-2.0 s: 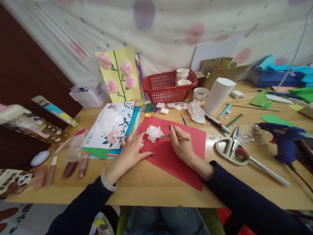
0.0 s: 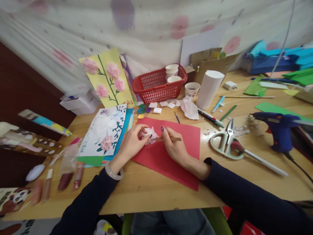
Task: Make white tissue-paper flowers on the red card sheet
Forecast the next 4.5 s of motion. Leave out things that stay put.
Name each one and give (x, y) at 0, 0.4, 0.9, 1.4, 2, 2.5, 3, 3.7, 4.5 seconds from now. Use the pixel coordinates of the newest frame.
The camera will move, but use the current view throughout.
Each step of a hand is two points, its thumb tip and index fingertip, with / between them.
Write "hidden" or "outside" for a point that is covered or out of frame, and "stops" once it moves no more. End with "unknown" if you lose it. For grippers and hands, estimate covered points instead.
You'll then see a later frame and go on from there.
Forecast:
white tissue square: hidden hidden hidden hidden hidden hidden (108, 112) (152, 136) hidden
left hand: (147, 135)/(148, 129) (146, 152)/(138, 131) (147, 152)/(138, 131) (147, 152)/(139, 132) (147, 152)/(139, 132) (114, 127)/(117, 122) (113, 117)/(112, 112) (149, 145)/(150, 136) (144, 152)/(140, 132)
right hand: (162, 128)/(164, 139) (158, 132)/(165, 140) (161, 127)/(164, 139) (158, 130)/(164, 140) (163, 127)/(165, 140) (167, 124)/(166, 135) (167, 124)/(167, 134) (165, 124)/(165, 136) (157, 132)/(165, 142)

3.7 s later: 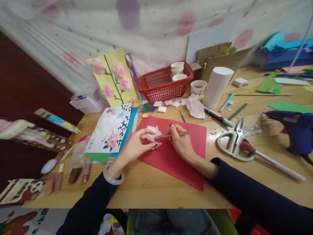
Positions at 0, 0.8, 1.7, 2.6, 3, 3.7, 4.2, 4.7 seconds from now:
wooden craft stick: (174, 134) (170, 140) (174, 138) (180, 131) (181, 130) (176, 131) (175, 137) (173, 137)
white tissue square: hidden hidden hidden (118, 115) (118, 118) (162, 145) (159, 139) hidden
left hand: (154, 143)/(154, 135) (149, 151)/(145, 131) (149, 152)/(144, 132) (118, 121)/(120, 115) (118, 118)/(112, 108) (157, 143)/(156, 128) (153, 141)/(152, 129) (151, 153)/(146, 129)
right hand: (170, 123)/(169, 135) (161, 131)/(169, 141) (166, 127)/(167, 140) (179, 122)/(176, 131) (181, 120)/(176, 130) (174, 118)/(171, 132) (169, 126)/(169, 139) (164, 128)/(165, 140)

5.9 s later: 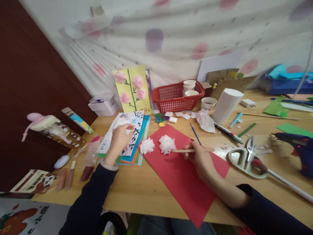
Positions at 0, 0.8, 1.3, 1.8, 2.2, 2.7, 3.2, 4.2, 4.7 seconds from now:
wooden craft stick: (192, 150) (186, 148) (188, 146) (190, 153) (189, 156) (190, 154) (193, 150) (193, 147) (188, 153)
white tissue square: (131, 130) (142, 140) (172, 158) (171, 152) hidden hidden hidden hidden hidden
left hand: (134, 132)/(136, 127) (142, 138)/(139, 128) (168, 156)/(169, 144) (167, 150)/(168, 139) (167, 163)/(161, 136) (169, 165)/(161, 137) (167, 162)/(162, 137) (128, 128)/(128, 117) (148, 143)/(147, 125)
right hand: (190, 141)/(185, 149) (183, 136)/(183, 151) (184, 134)/(181, 148) (185, 141)/(184, 156) (179, 147)/(186, 157) (181, 143)/(183, 155) (189, 137)/(185, 152) (189, 133)/(186, 148) (181, 142)/(182, 155)

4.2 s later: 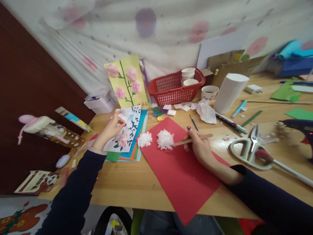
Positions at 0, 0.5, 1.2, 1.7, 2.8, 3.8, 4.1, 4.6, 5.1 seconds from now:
wooden craft stick: (192, 140) (186, 146) (188, 145) (187, 146) (186, 150) (187, 147) (185, 150) (184, 150) (189, 151)
white tissue square: hidden hidden (129, 123) (147, 140) hidden hidden hidden hidden hidden
left hand: (124, 124)/(123, 112) (145, 139)/(142, 120) (130, 129)/(131, 130) (144, 137)/(144, 139) (164, 151)/(162, 135) (164, 158)/(159, 132) stops
right hand: (187, 126)/(185, 141) (179, 136)/(180, 149) (181, 133)/(181, 148) (180, 135)/(180, 149) (175, 142)/(181, 151) (179, 136)/(178, 149) (173, 142)/(179, 152) (172, 141)/(179, 151) (176, 143)/(181, 154)

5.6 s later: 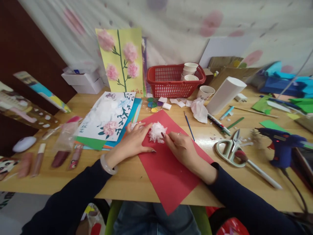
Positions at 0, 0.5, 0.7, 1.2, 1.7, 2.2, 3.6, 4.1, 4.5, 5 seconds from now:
wooden craft stick: (176, 144) (163, 123) (167, 126) (173, 128) (177, 129) (187, 131) (182, 130) (195, 130) (182, 130) (174, 129)
white tissue square: hidden hidden hidden hidden hidden hidden (109, 106) (120, 109) (144, 126) (155, 144)
left hand: (155, 150)/(154, 125) (156, 150)/(153, 126) (156, 150)/(153, 127) (156, 150)/(153, 125) (157, 151)/(154, 125) (154, 137)/(155, 128) (111, 107)/(107, 107) (115, 106)/(115, 107) (137, 122)/(137, 124) (151, 141)/(153, 144)
right hand: (166, 135)/(174, 146) (156, 118)/(161, 130) (157, 115)/(161, 130) (165, 114)/(166, 131) (168, 117)/(168, 132) (194, 114)/(186, 132) (185, 118)/(182, 128) (191, 117)/(182, 130) (179, 124)/(175, 134) (169, 129)/(165, 128)

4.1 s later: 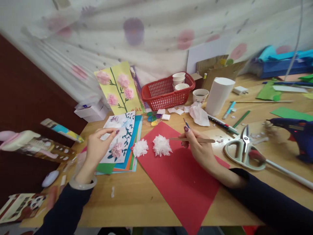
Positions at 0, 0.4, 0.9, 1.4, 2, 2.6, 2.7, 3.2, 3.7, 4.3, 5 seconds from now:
wooden craft stick: (192, 140) (180, 141) (173, 141) (180, 141) (174, 139) (164, 134) (163, 134) (160, 125) (162, 128) (157, 130) (155, 131)
white tissue square: (121, 132) (145, 144) (158, 160) (156, 142) (160, 144) hidden hidden hidden hidden hidden hidden
left hand: (116, 132)/(116, 131) (138, 141)/(138, 143) (154, 158)/(156, 160) (151, 140)/(154, 141) (154, 144)/(156, 138) (161, 154)/(154, 139) (161, 154)/(154, 139) (161, 155)/(155, 139) (160, 155)/(155, 140) (161, 154)/(155, 140) (160, 154)/(157, 143)
right hand: (185, 128)/(181, 141) (177, 136)/(175, 146) (168, 143)/(164, 142) (172, 137)/(172, 144) (167, 134)/(171, 144) (155, 131)/(162, 140) (155, 131)/(162, 139) (153, 127)/(159, 135) (152, 124)/(159, 135) (151, 128)/(157, 136) (150, 129)/(156, 137)

